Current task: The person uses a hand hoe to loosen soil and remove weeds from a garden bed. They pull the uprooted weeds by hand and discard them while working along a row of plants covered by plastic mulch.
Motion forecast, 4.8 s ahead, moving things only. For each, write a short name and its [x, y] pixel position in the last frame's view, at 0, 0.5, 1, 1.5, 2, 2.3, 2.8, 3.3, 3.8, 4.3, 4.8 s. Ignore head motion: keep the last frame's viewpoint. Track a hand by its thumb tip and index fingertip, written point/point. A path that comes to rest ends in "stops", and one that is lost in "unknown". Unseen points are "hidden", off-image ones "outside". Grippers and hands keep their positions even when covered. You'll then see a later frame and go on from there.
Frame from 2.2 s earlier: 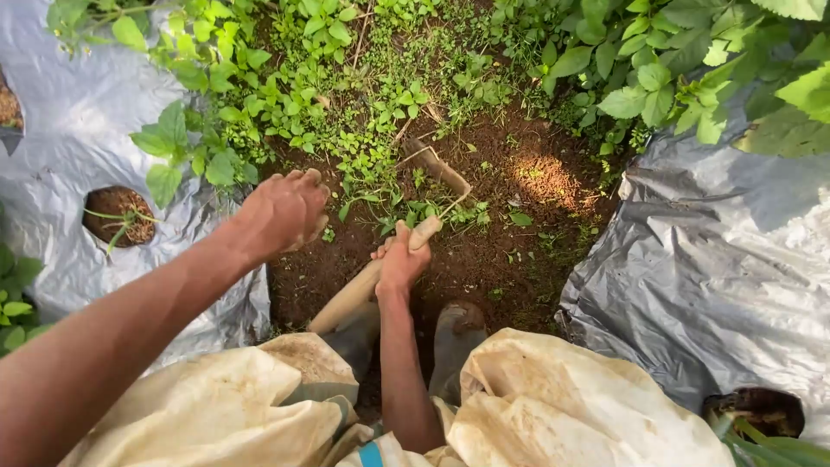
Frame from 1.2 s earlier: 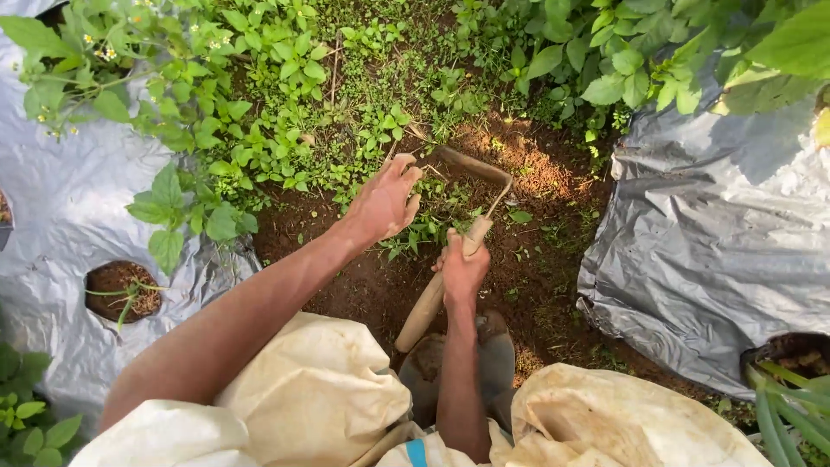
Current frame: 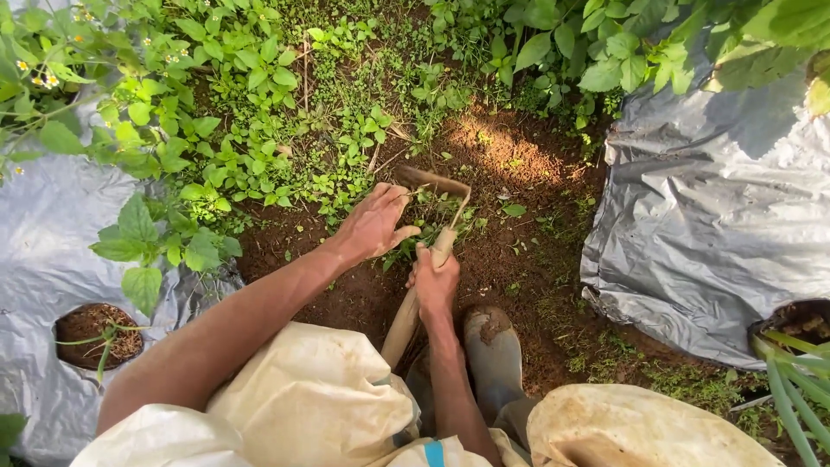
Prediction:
hand hoe with wooden handle: [441, 249] [468, 240] [484, 242] [525, 262] [539, 248] [503, 255] [481, 251] [448, 260] [440, 267] [469, 280] [470, 268]
clump of uprooted green weeds: [420, 227] [424, 237] [424, 237] [424, 237] [401, 233] [394, 238] [399, 257] [400, 265] [400, 265] [400, 265] [376, 269]
left hand: [416, 230]/[403, 207] [406, 234]/[392, 220] [382, 244]/[368, 240] [458, 212]/[463, 184] [425, 238]/[424, 241] [414, 237]/[416, 231] [428, 233]/[413, 236] [444, 215]/[452, 166] [419, 216]/[407, 222] [424, 223]/[423, 208] [377, 254]/[380, 242]
right hand: [423, 246]/[422, 257] [447, 235]/[444, 241] [462, 230]/[459, 237] [503, 245]/[496, 257] [519, 233]/[512, 242] [483, 244]/[478, 252] [463, 248]/[457, 256] [429, 263]/[425, 269] [419, 274]/[424, 285] [449, 268]/[447, 281] [451, 258]/[447, 266]

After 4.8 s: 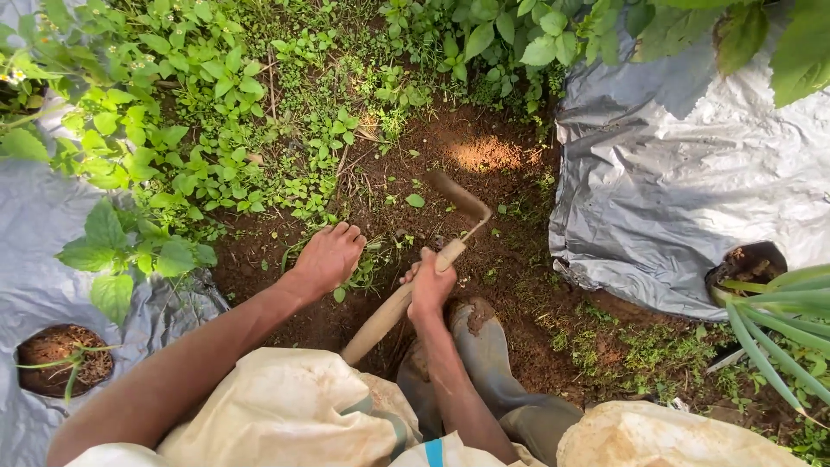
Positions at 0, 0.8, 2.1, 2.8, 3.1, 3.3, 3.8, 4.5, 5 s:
hand hoe with wooden handle: [445, 257] [388, 280] [361, 270] [417, 224] [394, 239] [410, 230] [383, 264] [402, 243] [400, 242]
clump of uprooted green weeds: [353, 266] [355, 265] [298, 297] [298, 297] [298, 297] [298, 297] [298, 297] [300, 305] [301, 304]
left hand: [353, 257]/[356, 245] [394, 235]/[396, 185] [322, 271]/[318, 251] [301, 243]/[302, 236] [329, 242]/[330, 227] [333, 235]/[335, 219] [328, 224]/[344, 204] [321, 281]/[331, 266] [327, 273]/[341, 256]
right hand: [426, 250]/[422, 258] [367, 281]/[364, 291] [343, 286]/[345, 292] [397, 227]/[400, 235] [375, 246]/[378, 258] [389, 236]/[392, 248] [367, 278]/[372, 286] [383, 252]/[387, 260] [381, 250]/[385, 260]

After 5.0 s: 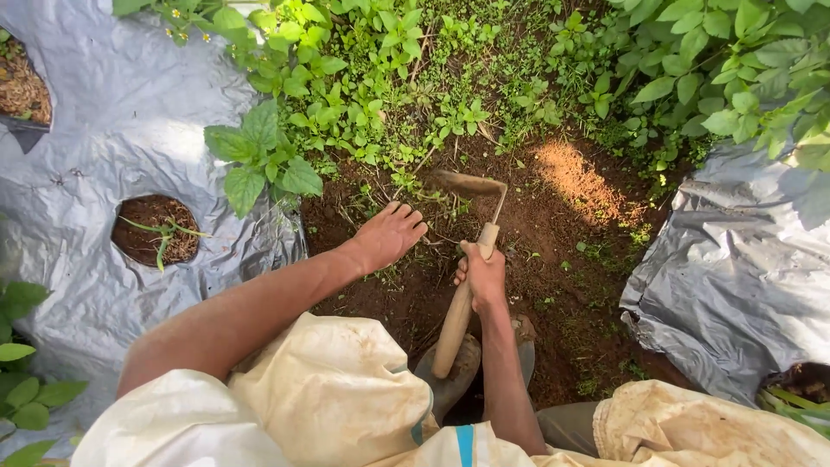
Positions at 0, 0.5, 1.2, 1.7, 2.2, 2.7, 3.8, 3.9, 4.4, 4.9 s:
hand hoe with wooden handle: [486, 241] [488, 238] [507, 220] [461, 275] [498, 244] [477, 245] [406, 277] [421, 276] [447, 244] [448, 239]
clump of uprooted green weeds: [383, 263] [366, 280] [366, 283] [366, 283] [366, 283] [366, 283] [366, 283] [366, 283] [355, 292] [355, 266]
left hand: [404, 244]/[418, 233] [382, 250]/[383, 253] [411, 248]/[427, 232] [440, 231]/[443, 192] [399, 246]/[429, 241] [385, 264]/[393, 258] [412, 182]/[420, 180] [383, 173]/[397, 169] [381, 278]/[385, 267] [418, 213]/[423, 203]
right hand: [465, 242]/[465, 253] [467, 241]/[467, 250] [486, 221]/[484, 227] [446, 285]/[446, 292] [480, 245]/[476, 252] [457, 248]/[454, 256] [383, 275]/[383, 287] [397, 268]/[397, 279] [426, 243]/[428, 253] [426, 244]/[429, 253]

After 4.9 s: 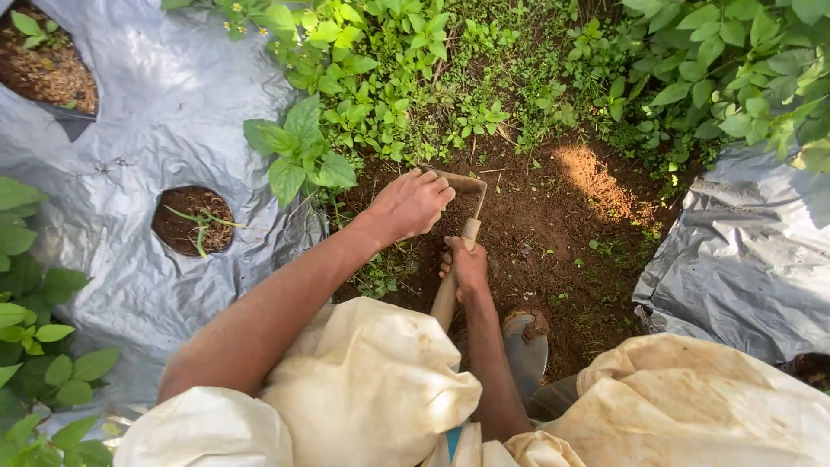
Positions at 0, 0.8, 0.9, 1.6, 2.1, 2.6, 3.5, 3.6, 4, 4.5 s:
hand hoe with wooden handle: [468, 235] [484, 180] [457, 194] [488, 171] [492, 171] [467, 185] [494, 195] [500, 194] [506, 195] [514, 190]
left hand: [441, 209]/[445, 199] [404, 135]/[414, 130] [406, 131]/[418, 123] [399, 179]/[397, 179] [397, 192]/[397, 180] [398, 199]/[400, 190] [427, 163]/[425, 145] [442, 180]/[438, 148] [411, 200]/[410, 200] [405, 203]/[404, 203]
right hand: [447, 239]/[450, 248] [460, 175]/[458, 182] [435, 197]/[438, 206] [466, 168]/[463, 176] [468, 169]/[464, 174] [446, 191]/[444, 197] [474, 204]/[476, 212] [481, 204]/[481, 213] [486, 203]/[486, 208] [494, 191]/[493, 199]

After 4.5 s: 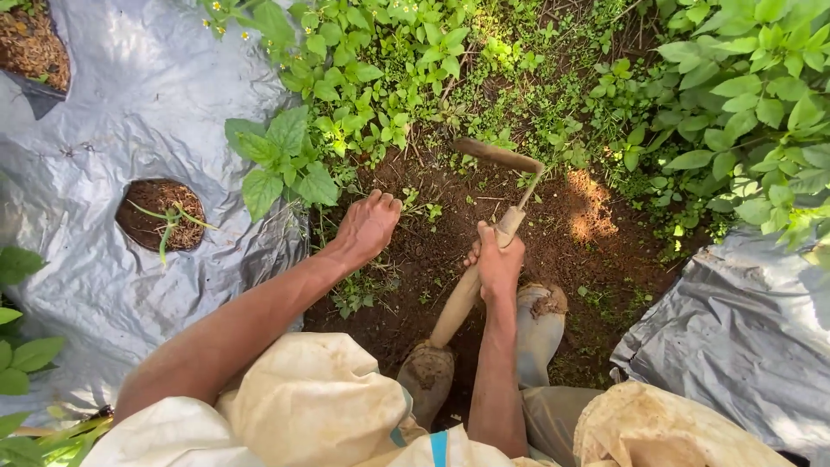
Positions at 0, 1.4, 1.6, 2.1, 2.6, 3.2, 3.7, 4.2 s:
hand hoe with wooden handle: [506, 227] [507, 229] [493, 226] [445, 257] [420, 269] [432, 280] [401, 336] [424, 315]
clump of uprooted green weeds: [359, 289] [359, 289] [362, 286] [329, 394] [300, 426] stops
left hand: [392, 217]/[393, 216] [415, 217]/[415, 173] [383, 265]/[395, 253] [346, 349]/[351, 346] outside [299, 433]/[294, 406] [319, 373]/[314, 357] [325, 374]/[323, 358]
right hand: [484, 224]/[482, 233] [481, 232]/[481, 239] [470, 218]/[469, 231] [422, 248]/[431, 261] [398, 276]/[409, 278] [408, 290]/[420, 295] [381, 350]/[394, 356] [403, 326]/[414, 331]

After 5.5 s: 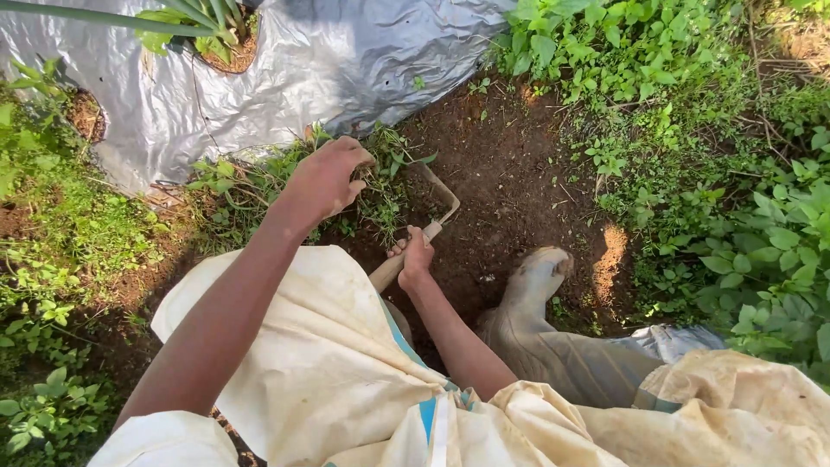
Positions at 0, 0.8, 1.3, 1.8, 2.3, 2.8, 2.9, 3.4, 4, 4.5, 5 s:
hand hoe with wooden handle: [425, 235] [485, 153] [417, 227] [469, 209] [460, 219] [441, 167] [441, 177] [468, 192] [468, 174] [439, 184] [444, 181]
left hand: [361, 189]/[369, 165] [354, 166]/[352, 139] [347, 119]/[342, 95] [368, 107]/[362, 90] [385, 115]/[382, 93] [396, 155]/[377, 111] [398, 160]/[390, 129] [427, 156]/[422, 149] [360, 159]/[365, 152] [400, 140]/[400, 119] [406, 132]/[404, 126]
right hand: [408, 227]/[408, 238] [470, 166]/[470, 175] [407, 236]/[419, 244] [462, 222]/[468, 224] [452, 226]/[458, 223] [438, 180]/[438, 176] [434, 188]/[434, 179] [459, 197]/[465, 183] [458, 182]/[459, 178] [429, 195]/[432, 185] [434, 184]/[436, 180]

